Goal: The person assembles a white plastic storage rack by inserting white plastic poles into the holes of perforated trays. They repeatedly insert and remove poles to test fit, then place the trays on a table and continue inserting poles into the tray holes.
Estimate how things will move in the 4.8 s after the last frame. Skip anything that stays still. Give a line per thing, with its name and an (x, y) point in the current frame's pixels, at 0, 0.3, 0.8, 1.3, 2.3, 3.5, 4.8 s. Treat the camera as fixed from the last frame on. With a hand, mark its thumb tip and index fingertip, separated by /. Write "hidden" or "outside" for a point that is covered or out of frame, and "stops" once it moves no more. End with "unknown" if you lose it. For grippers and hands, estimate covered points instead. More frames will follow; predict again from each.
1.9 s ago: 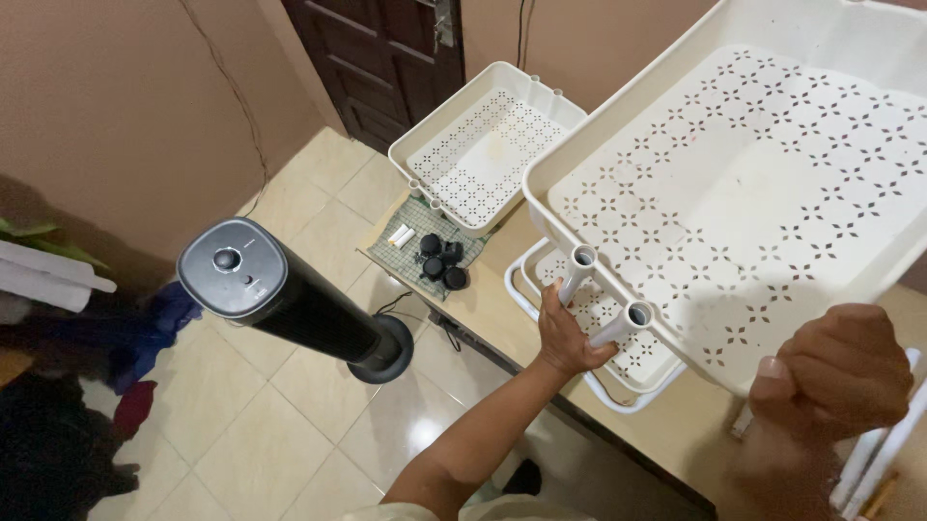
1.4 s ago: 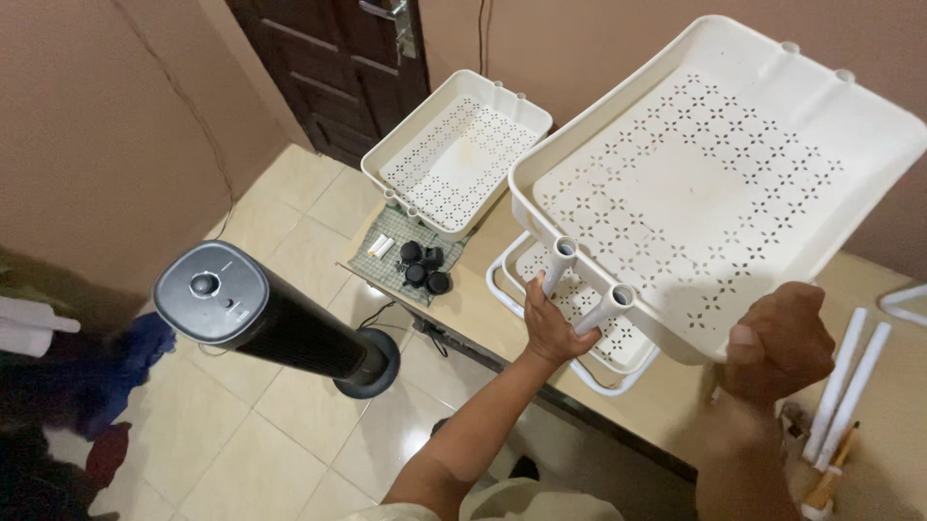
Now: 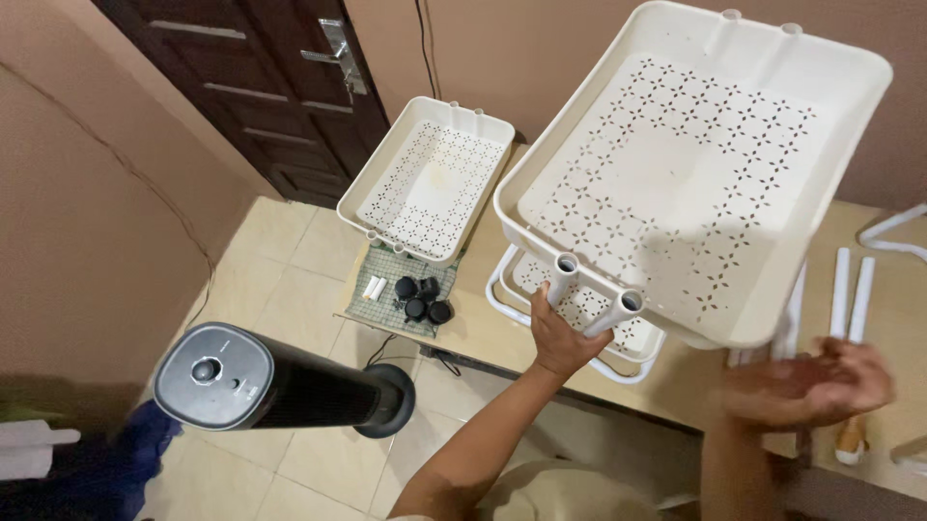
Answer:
white perforated plastic tray: (688, 177) (688, 177) (688, 162) (685, 147) (674, 131) (680, 148) (699, 147)
white plastic pole: (559, 284) (565, 285) (575, 282) (575, 287) (584, 279) (572, 273) (572, 273)
white plastic pole: (608, 318) (624, 308) (624, 308) (624, 308) (624, 308) (626, 297) (615, 293)
left hand: (606, 321)/(544, 286) (559, 317)/(546, 274) (528, 201)/(537, 201) (533, 169)/(526, 196) (533, 181)/(526, 211) (641, 306)/(622, 283) (582, 319)/(585, 308)
right hand: (842, 379)/(848, 354) (578, 360)/(593, 340) (555, 263)/(554, 263) (561, 260)/(562, 263) (568, 253)/(563, 264) (704, 298)/(732, 286) (638, 384)/(649, 366)

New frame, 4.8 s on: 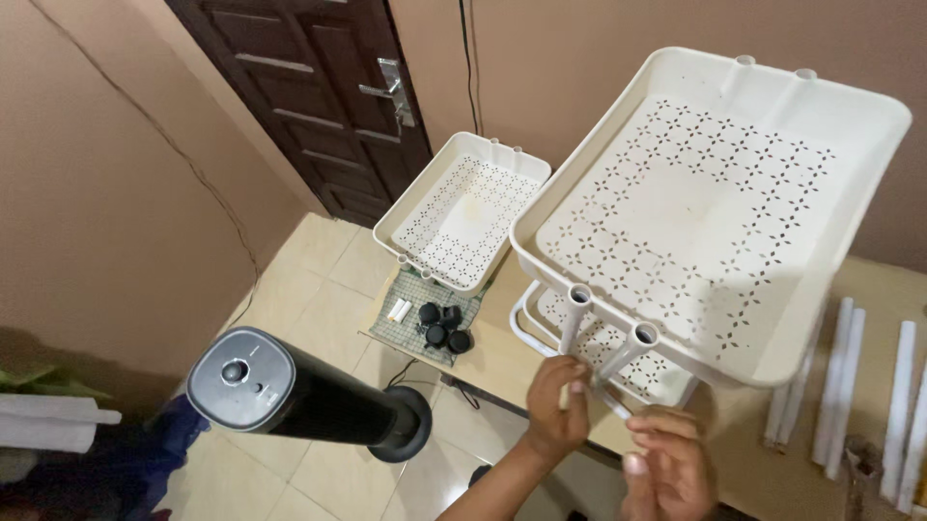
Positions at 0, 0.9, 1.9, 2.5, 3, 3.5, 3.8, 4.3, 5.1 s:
white perforated plastic tray: (702, 214) (680, 215) (658, 194) (675, 217) (682, 207) (686, 227) (715, 220) (722, 218) (673, 218)
white plastic pole: (572, 324) (587, 339) (585, 329) (571, 322) (562, 324) stops
left hand: (580, 376)/(583, 365) (530, 231)/(520, 254) (524, 232)/(517, 257) (530, 229)/(511, 246) (519, 235)/(518, 233) (631, 361)/(625, 352) (628, 352)/(624, 353) (632, 350)/(626, 352) (504, 293)/(487, 256)
right hand: (631, 450)/(642, 433) (568, 318)/(565, 323) (571, 308)/(567, 323) (548, 314)/(553, 333) (536, 408)/(556, 383) (700, 379)/(728, 377) (755, 362)/(766, 390) (763, 350)/(772, 377) (532, 377)/(576, 341)

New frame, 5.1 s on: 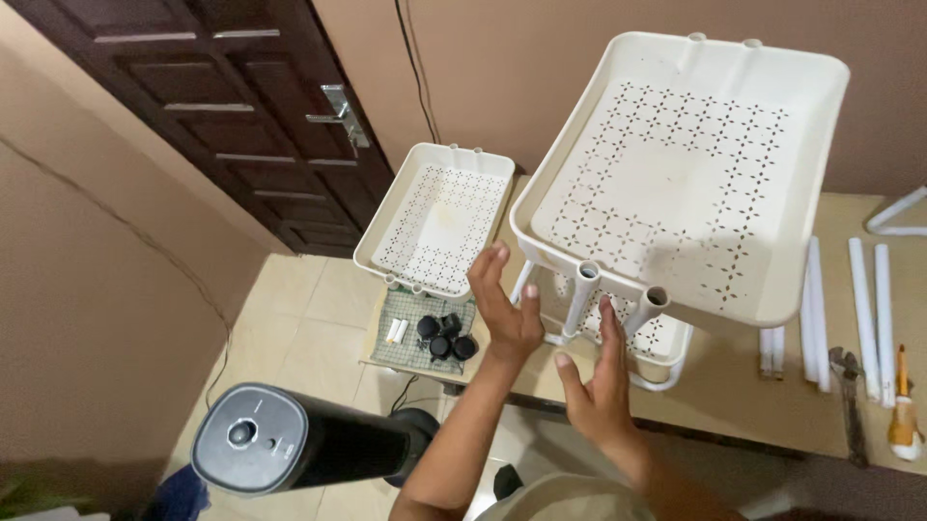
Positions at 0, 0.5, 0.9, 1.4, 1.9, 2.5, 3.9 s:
white perforated plastic tray: (676, 181) (675, 184) (686, 155) (685, 174) (677, 161) (708, 177) (700, 183)
white plastic pole: (578, 302) (597, 302) (599, 295) (588, 293) (579, 297) (590, 295) (591, 286)
white plastic pole: (637, 318) (637, 318) (637, 318) (637, 318) (637, 318) (652, 324) (659, 314)
left hand: (528, 282)/(504, 250) (547, 219)/(538, 239) (541, 206)/(537, 229) (542, 189)/(536, 212) (535, 194)/(535, 216) (662, 327)/(583, 275) (678, 300)/(583, 272)
right hand: (567, 357)/(602, 315) (568, 297)/(571, 313) (578, 289)/(574, 289) (566, 291)/(569, 295) (554, 343)/(593, 301) (739, 339)/(768, 304) (746, 353)/(811, 357)

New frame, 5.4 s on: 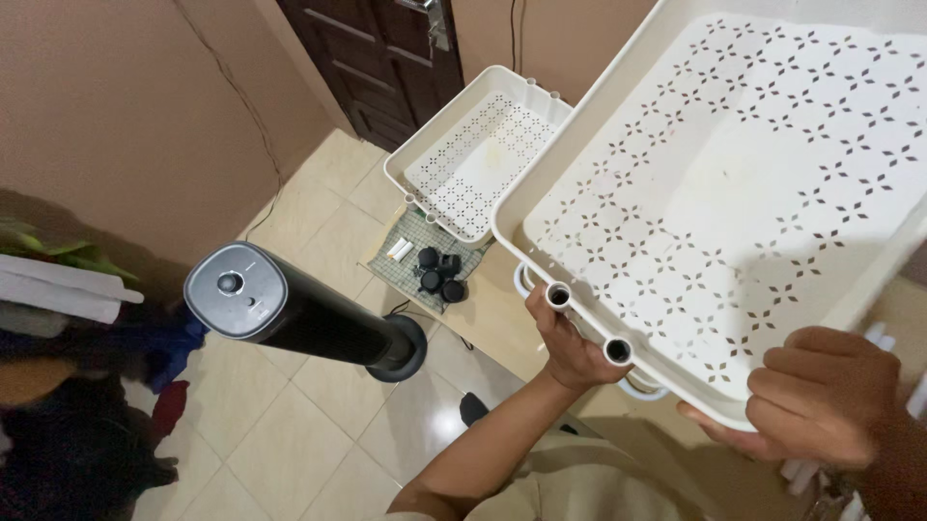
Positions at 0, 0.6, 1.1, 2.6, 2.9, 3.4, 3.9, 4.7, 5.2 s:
white perforated plastic tray: (739, 188) (739, 204) (718, 196) (721, 171) (720, 174) (731, 166) (727, 184) (732, 175) (741, 172)
white plastic pole: (555, 304) (581, 294) (571, 293) (586, 291) (575, 295) (582, 288) (581, 295) (571, 299) (571, 299)
white plastic pole: (610, 355) (632, 343) (624, 338) (624, 338) (624, 338) (624, 338) (624, 338) (630, 327) (642, 333)
left hand: (642, 331)/(560, 290) (656, 340)/(569, 282) (615, 346)/(557, 278) (538, 168)/(532, 200) (538, 173)/(532, 203) (525, 173)/(534, 206) (521, 181)/(531, 216) (528, 169)/(534, 200) (542, 167)/(543, 201)
right hand: (701, 399)/(763, 409) (721, 379)/(777, 397) (545, 404)/(576, 362) (585, 296)/(570, 294) (574, 295)/(560, 303) (585, 288)/(567, 294) (583, 289)/(565, 290) (651, 333)/(618, 325) (655, 345)/(626, 329)

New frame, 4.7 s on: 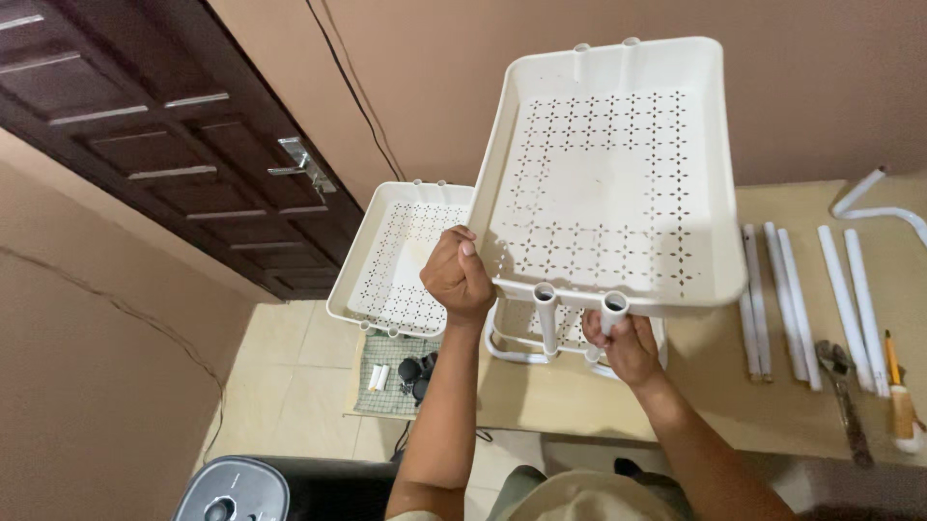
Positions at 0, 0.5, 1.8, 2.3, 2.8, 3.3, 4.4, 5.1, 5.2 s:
white perforated plastic tray: (605, 177) (609, 171) (596, 164) (598, 179) (584, 185) (570, 190) stops
left hand: (464, 240)/(480, 260) (474, 233)/(488, 258) (462, 237)/(478, 259) (469, 240)/(483, 267) (471, 238)/(486, 263) (473, 233)/(482, 268) (648, 276)/(606, 276) (627, 291)/(608, 241) (587, 277)/(571, 224)
right hand: (625, 318)/(597, 327) (633, 325)/(605, 327) (624, 327)/(595, 335) (631, 330)/(611, 341) (640, 334)/(611, 341) (632, 314)/(606, 324) (582, 320)/(573, 299) (573, 322)/(570, 308) (572, 322)/(576, 308)

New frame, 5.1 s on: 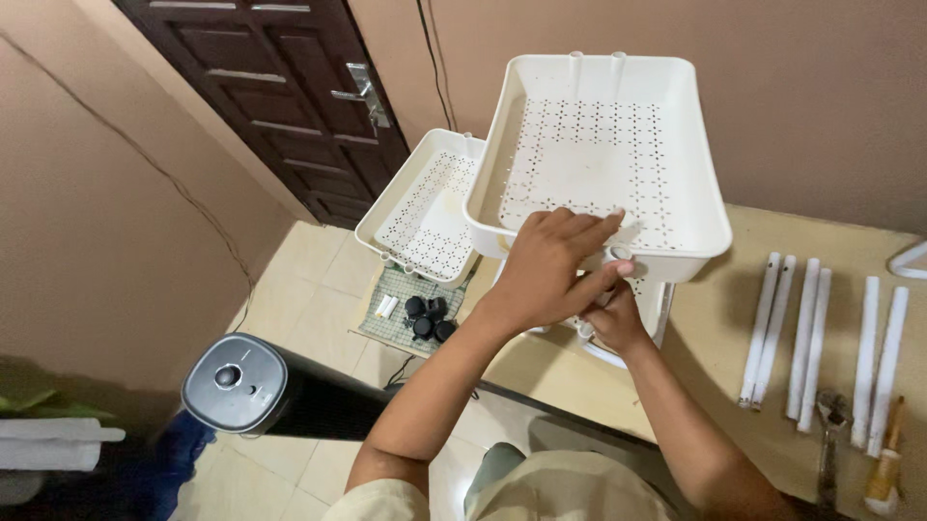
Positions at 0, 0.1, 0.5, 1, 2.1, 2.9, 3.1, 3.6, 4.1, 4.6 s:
white perforated plastic tray: (591, 162) (595, 160) (594, 163) (610, 154) (520, 122) (440, 205) stops
white plastic pole: (541, 287) (541, 287) (541, 287) (557, 283) (550, 281) (556, 288) (558, 292) (557, 288) (537, 290) (562, 293)
left hand: (622, 271)/(618, 219) (582, 245)/(580, 189) (494, 212)/(495, 200) (495, 216)/(472, 242) (387, 179)/(377, 210) (361, 227)/(354, 239) (367, 230)/(361, 241) (371, 247)/(364, 253) (487, 317)/(488, 280) (578, 300)/(566, 313)
right hand: (575, 301)/(577, 286) (574, 300)/(582, 287) (513, 338)/(560, 295) (532, 285)/(547, 308) (531, 275)/(545, 301) (539, 281)/(553, 307) (541, 285)/(553, 308) (539, 276)/(544, 293) (538, 360)/(564, 339) (571, 308)/(589, 302)

